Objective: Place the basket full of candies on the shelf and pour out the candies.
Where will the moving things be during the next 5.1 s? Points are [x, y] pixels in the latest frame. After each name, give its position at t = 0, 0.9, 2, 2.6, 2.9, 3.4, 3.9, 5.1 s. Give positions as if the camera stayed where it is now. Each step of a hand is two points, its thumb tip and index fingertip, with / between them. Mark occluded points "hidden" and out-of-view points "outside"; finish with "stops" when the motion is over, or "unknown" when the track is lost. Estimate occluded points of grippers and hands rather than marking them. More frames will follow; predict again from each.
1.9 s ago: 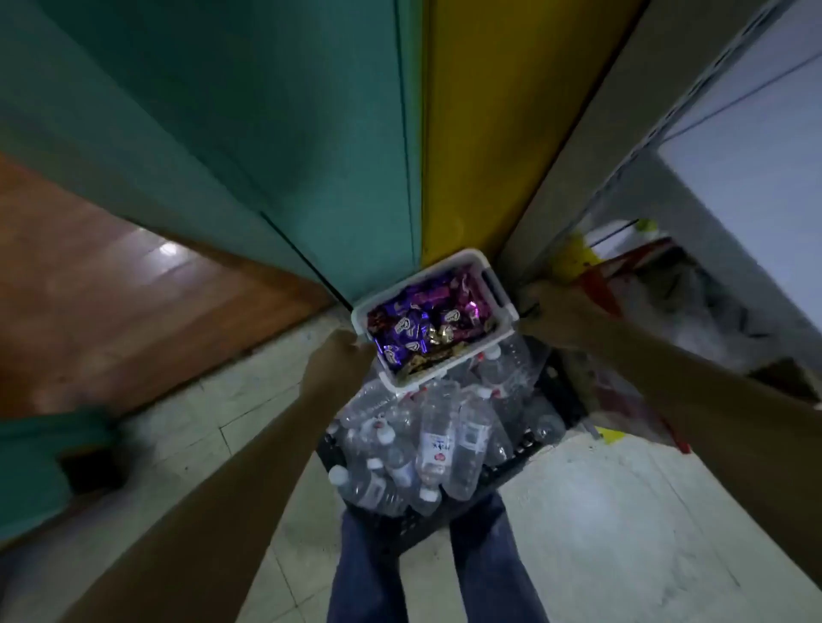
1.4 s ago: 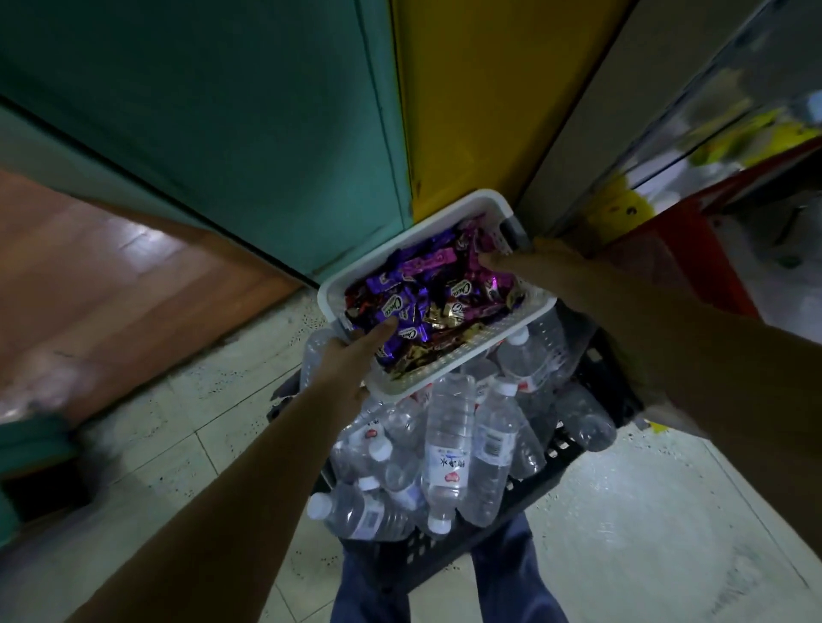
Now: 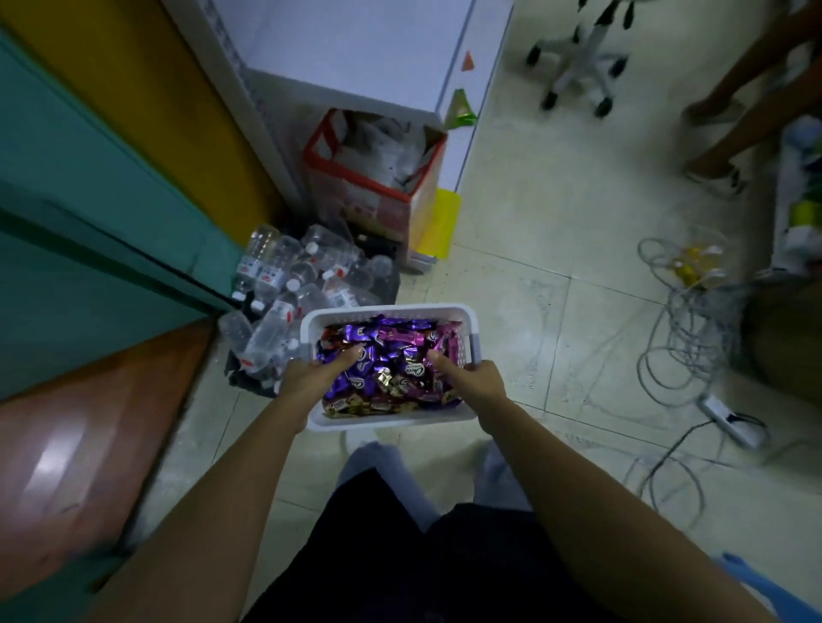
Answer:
white perforated plastic basket: [389, 366] [682, 229] outside outside outside outside outside outside
pile of assorted wrapped candies: [389, 366] [680, 233] outside outside outside outside outside outside
left hand: [364, 342]/[334, 357] [684, 195]/[608, 225] outside/[756, 20] outside outside outside outside outside
right hand: [429, 358]/[441, 370] [727, 227]/[720, 244] outside outside outside outside outside outside

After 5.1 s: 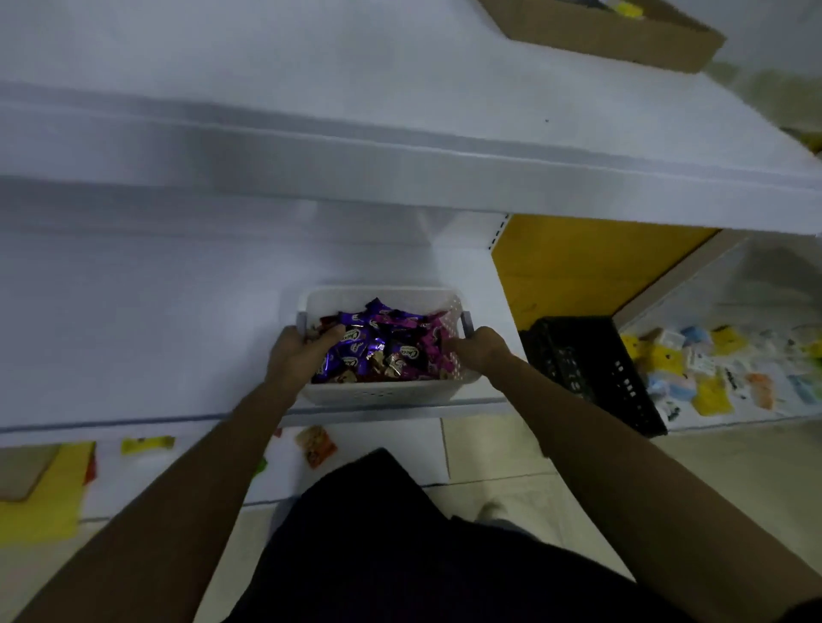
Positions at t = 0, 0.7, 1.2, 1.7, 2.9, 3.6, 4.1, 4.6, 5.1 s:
white perforated plastic basket: [383, 347] [350, 281] [355, 277] [360, 271] [273, 213] [254, 196] [247, 199] [307, 187] [443, 224]
pile of assorted wrapped candies: [383, 347] [354, 280] [356, 281] [354, 286] [266, 275] [268, 284] [260, 294] stops
left hand: [343, 327]/[328, 339] [309, 280]/[291, 287] [304, 276]/[298, 292] [300, 273]/[283, 285] [285, 310]/[208, 249] [294, 321]/[218, 258] [293, 319]/[240, 256] [292, 316]/[242, 257] [384, 273]/[376, 234]
right hand: [441, 336]/[462, 345] [415, 262]/[412, 271] [412, 260]/[415, 270] [413, 273]/[417, 279] [316, 241]/[324, 240] [326, 240]/[322, 224] [304, 229]/[318, 195] [367, 243]/[364, 235] [457, 294]/[493, 285]

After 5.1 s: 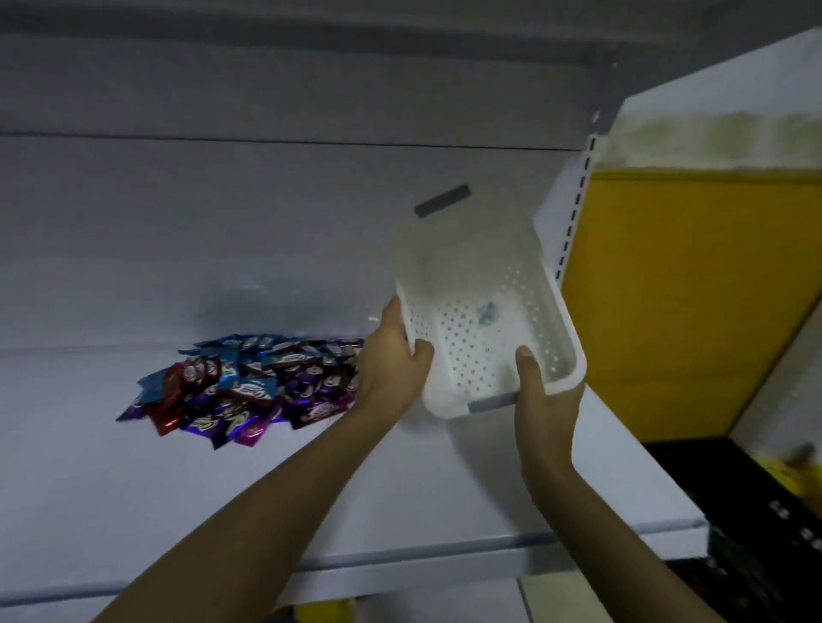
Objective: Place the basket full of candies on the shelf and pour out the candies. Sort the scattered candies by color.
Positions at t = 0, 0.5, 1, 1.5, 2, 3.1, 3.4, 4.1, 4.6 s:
white perforated plastic basket: [485, 302] [529, 356] [545, 357] [545, 357] [545, 357] [545, 357] [545, 357] [545, 357] hidden
handful of mixed candies: hidden hidden hidden hidden hidden [234, 289] [207, 299] [9, 372] outside
blue candy: hidden hidden hidden hidden hidden [234, 266] [196, 275] outside outside
gold candy: hidden hidden hidden hidden hidden hidden [212, 296] [1, 373] outside
left hand: [417, 336]/[403, 288] [478, 325]/[467, 334] [376, 385]/[378, 385] [199, 480]/[196, 446] [229, 456]/[235, 396] [239, 310]/[234, 266] [221, 307]/[225, 298] [17, 373]/[25, 340] outside
right hand: [523, 345]/[572, 338] [586, 362]/[619, 357] [424, 469]/[426, 446] [276, 424]/[280, 403] [265, 437]/[274, 423] [291, 377]/[291, 352] [293, 375]/[288, 357] [42, 349]/[61, 348] outside

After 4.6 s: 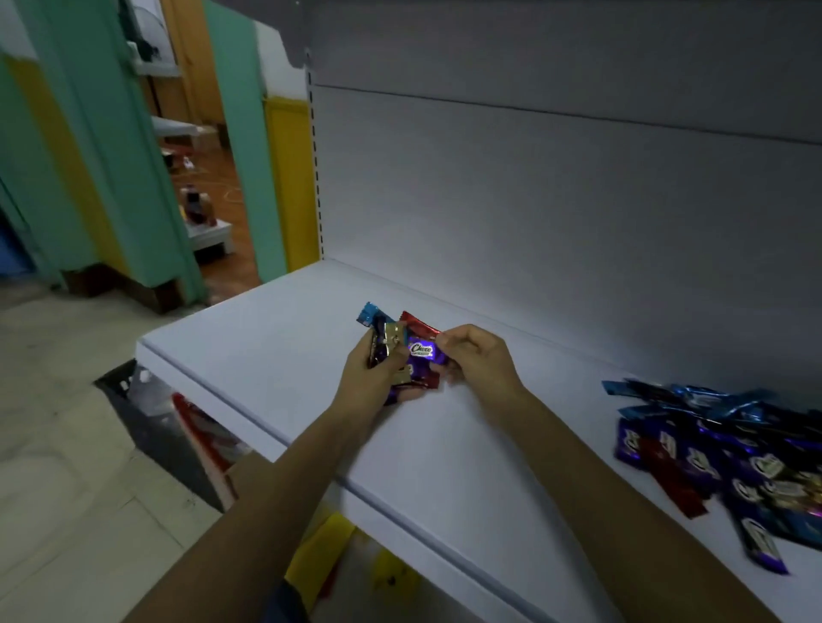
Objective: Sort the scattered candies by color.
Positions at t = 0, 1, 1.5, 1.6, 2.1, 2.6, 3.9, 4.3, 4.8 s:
handful of mixed candies: [402, 349] [387, 348] [388, 349] [387, 348] [381, 344] [409, 359] [332, 355] [412, 373] [418, 371]
purple candy: [425, 349] [411, 348] [413, 354] [412, 352] [408, 347] [507, 344] stops
blue candy: [372, 315] [364, 314] [371, 321] [369, 319] [363, 318] [399, 327] hidden [344, 344] [344, 344]
purple candy: hidden hidden hidden hidden hidden hidden [363, 345] [443, 362] [535, 326]
gold candy: [396, 344] [383, 340] [386, 341] [386, 340] [378, 335] [410, 352] [335, 346] [418, 370] [415, 370]
left hand: [406, 350]/[410, 332] [389, 339]/[389, 318] [393, 344]/[394, 325] [392, 343]/[393, 324] [388, 336]/[390, 320] [412, 353]/[420, 335] [350, 345]/[350, 327] [430, 373]/[433, 339] [427, 374]/[431, 341]
right hand: [440, 343]/[438, 345] [431, 364]/[435, 338] [424, 373]/[430, 342] [427, 371]/[430, 342] [415, 326]/[406, 333] [522, 356]/[514, 359] [358, 354]/[368, 340] [437, 373]/[444, 364] [546, 331]/[541, 327]

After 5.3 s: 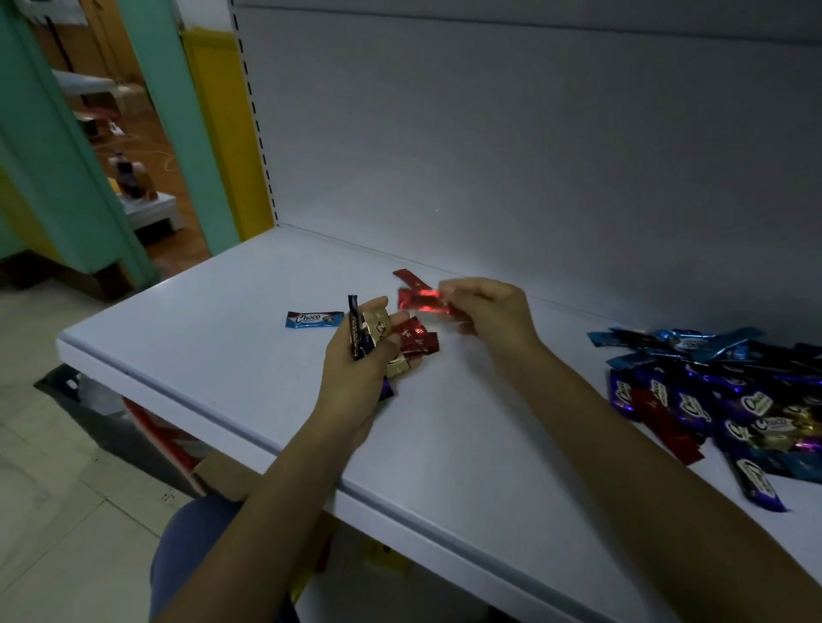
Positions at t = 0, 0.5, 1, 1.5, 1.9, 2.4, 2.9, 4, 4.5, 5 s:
handful of mixed candies: [383, 339] [373, 326] [381, 338] [362, 329] [360, 333] [362, 327] [354, 328] [351, 345] [350, 355] [374, 363]
red candy: [425, 301] [401, 269] [401, 269] hidden hidden hidden hidden hidden hidden hidden
red candy: [414, 334] [398, 316] [405, 279] [407, 273] hidden hidden hidden hidden hidden hidden
red candy: hidden hidden [409, 330] [391, 319] [408, 269] [387, 285] [400, 293] hidden hidden hidden
red candy: hidden hidden hidden hidden [389, 291] [373, 299] [360, 302] hidden hidden hidden
red candy: hidden hidden hidden hidden [390, 331] [385, 332] [379, 329] [385, 285] [398, 280] hidden
gold candy: [383, 337] [373, 327] [378, 339] [363, 327] [360, 329] hidden hidden [369, 349] [366, 348] [390, 347]
purple candy: hidden hidden hidden hidden hidden hidden hidden hidden [328, 319] [370, 323]
purple candy: hidden hidden hidden hidden hidden hidden hidden hidden [342, 365] [373, 380]
left hand: [397, 337]/[392, 301] [386, 329]/[377, 294] [391, 337]/[382, 297] [383, 334]/[372, 292] [380, 335]/[364, 295] [376, 311]/[377, 301] [362, 310]/[366, 308] [369, 327]/[355, 293] [342, 312]/[369, 305] [373, 333]/[399, 314]
right hand: [446, 291]/[440, 285] [418, 263]/[408, 274] [421, 277]/[426, 276] [389, 292]/[396, 318] [414, 272]/[407, 271] [389, 291]/[386, 292] [384, 244]/[379, 278] [391, 275]/[393, 279] [393, 261]/[400, 256] [398, 376]/[401, 362]

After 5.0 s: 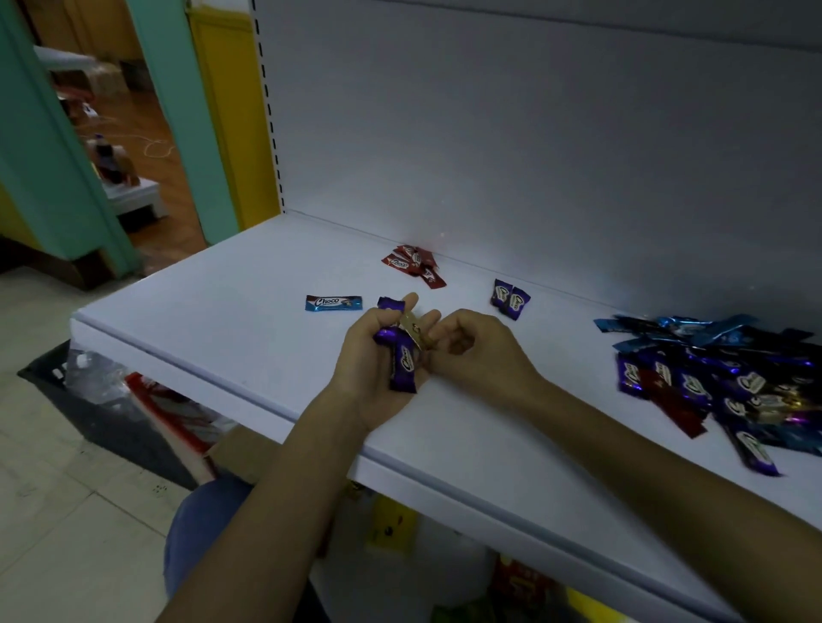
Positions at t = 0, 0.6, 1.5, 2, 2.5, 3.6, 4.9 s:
handful of mixed candies: [401, 344] [457, 350] hidden hidden hidden hidden hidden
gold candy: [412, 330] [507, 406] stops
purple candy: [390, 307] [458, 339] [511, 294] [508, 294] [508, 294] [508, 294] hidden
purple candy: [402, 360] [450, 361] [392, 364] [424, 317] [532, 298] [575, 312] hidden
handful of mixed candies: hidden hidden hidden hidden hidden outside [579, 285]
left hand: [403, 314]/[423, 297] [475, 345]/[488, 328] [395, 303]/[425, 296] [405, 300]/[397, 281] [534, 388]/[498, 334] [792, 382]/outside [587, 281]/[577, 253]
right hand: [424, 357]/[427, 343] [502, 358]/[505, 380] [524, 290]/[518, 286] [413, 313]/[418, 300] [542, 285]/[540, 286] outside [631, 340]/[619, 323]

